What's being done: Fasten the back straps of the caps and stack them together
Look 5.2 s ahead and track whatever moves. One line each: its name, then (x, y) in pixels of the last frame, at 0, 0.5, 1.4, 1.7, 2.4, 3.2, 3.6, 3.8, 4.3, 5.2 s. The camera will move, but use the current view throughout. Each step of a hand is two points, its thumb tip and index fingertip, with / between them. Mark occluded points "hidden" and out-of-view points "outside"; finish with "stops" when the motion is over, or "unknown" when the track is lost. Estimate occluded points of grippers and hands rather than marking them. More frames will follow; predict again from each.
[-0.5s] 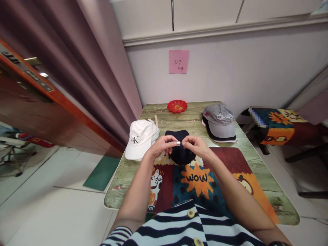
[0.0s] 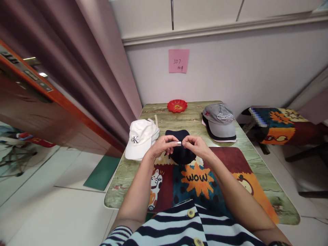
navy blue cap: (181, 149) (181, 148) (181, 147) (181, 152) (177, 145) (227, 92) (219, 116) (219, 118) (218, 117) (226, 124)
left hand: (179, 144)/(179, 144) (176, 143)/(175, 144) (152, 129)/(166, 129) (157, 133)/(171, 129) (158, 130)/(174, 127) (185, 157)/(186, 156) (185, 157)/(186, 157) (185, 157)/(186, 157) (185, 158)/(186, 158) (180, 158)/(179, 157)
right hand: (183, 143)/(184, 147) (190, 151)/(189, 145) (198, 130)/(194, 127) (198, 135)/(193, 131) (200, 139)/(188, 143) (238, 113)/(238, 111) (233, 124)/(233, 123) (233, 125)/(242, 124) (213, 126)/(237, 118) (191, 145)/(191, 143)

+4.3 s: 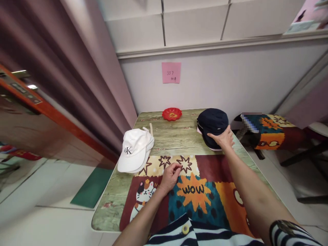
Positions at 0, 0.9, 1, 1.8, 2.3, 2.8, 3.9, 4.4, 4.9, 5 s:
navy blue cap: (213, 125) (221, 132) stops
white CK logo cap: (134, 149) (134, 149) (134, 149) (136, 149) (133, 146) (139, 123) (190, 138) (182, 158) (183, 163) (182, 165)
left hand: (181, 168)/(183, 168) (176, 169)/(174, 167) (168, 168)/(166, 167) (128, 168)/(124, 174) (124, 162)/(123, 163) (140, 151)/(133, 140) (178, 161)/(173, 153) unknown
right hand: (208, 134)/(231, 125) (187, 154)/(187, 152) (187, 154)/(186, 153) (187, 156)/(185, 156) (187, 156)/(185, 155) (189, 155)/(187, 153) (202, 152)/(198, 145) (196, 151)/(195, 149) (192, 160)/(188, 152) (184, 170)/(180, 161)

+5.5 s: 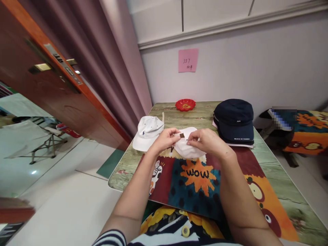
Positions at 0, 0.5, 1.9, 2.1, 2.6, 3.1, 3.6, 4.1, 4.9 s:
white CK logo cap: (189, 144) (192, 136) (189, 137) stops
left hand: (182, 138)/(181, 137) (186, 135)/(184, 128) (184, 133)/(183, 127) (185, 133)/(184, 127) (185, 134)/(184, 127) (185, 134)/(186, 128) (185, 134)/(186, 129) (183, 136)/(185, 132) (186, 135)/(188, 131)
right hand: (188, 142)/(189, 144) (203, 125)/(200, 128) (193, 126)/(193, 130) (191, 127)/(191, 131) (191, 129)/(192, 132) (193, 130)/(194, 134) (191, 131)/(191, 135) stops

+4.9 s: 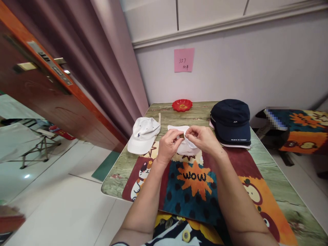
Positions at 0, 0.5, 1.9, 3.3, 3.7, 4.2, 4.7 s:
left hand: (182, 138)/(184, 134) (184, 139)/(187, 135) (180, 139)/(182, 136) (181, 137)/(180, 139) (171, 132)/(174, 131) (170, 136)/(171, 132) (167, 130)/(176, 130)
right hand: (187, 136)/(187, 139) (188, 136)/(189, 139) (192, 137)/(193, 140) (194, 137)/(192, 138) (202, 131)/(196, 132) (199, 134)/(196, 130) (195, 123)/(195, 122)

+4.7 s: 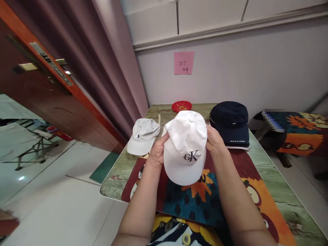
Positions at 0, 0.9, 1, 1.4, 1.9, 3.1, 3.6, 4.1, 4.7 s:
white CK logo cap: (186, 147) (224, 80) (241, 79) (230, 115) (233, 115) (233, 118) stops
white cap with small dark emblem: (143, 136) (143, 136) (143, 136) (143, 136) (143, 136) (144, 134) (143, 130) (183, 134) (203, 155)
left hand: (167, 131)/(176, 131) (180, 140)/(181, 144) (181, 142)/(181, 144) (182, 143)/(181, 144) (181, 144)/(181, 145) (148, 133)/(139, 129) (136, 128)/(136, 127) (171, 134)/(171, 135) (180, 141)/(186, 161)
right hand: (195, 125)/(194, 123) (237, 114)/(236, 107) (246, 116)/(247, 112) (249, 130)/(250, 130) (251, 133)/(254, 134) (224, 120)/(222, 120) (213, 120)/(211, 120) (202, 118)/(193, 122) (227, 116)/(207, 122)

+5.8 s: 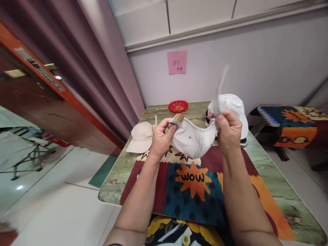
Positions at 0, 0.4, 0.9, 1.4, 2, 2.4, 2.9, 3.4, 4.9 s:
white cap with small dark emblem: (192, 139) (189, 149) (186, 151) (188, 152) (186, 149) (185, 150) (184, 151) stops
left hand: (178, 127)/(177, 124) (182, 139)/(180, 138) (177, 136)/(176, 132) (185, 140)/(182, 136) (179, 136)/(176, 132) (178, 138)/(174, 133) (179, 140)/(176, 135) (178, 142)/(176, 137) (180, 145)/(177, 140)
right hand: (217, 116)/(216, 116) (195, 131)/(197, 129) (189, 135)/(187, 132) (184, 134)/(188, 138) (189, 128)/(190, 134) (186, 130)/(191, 137) (184, 133)/(191, 141) (182, 137)/(185, 142) (184, 140)/(187, 143)

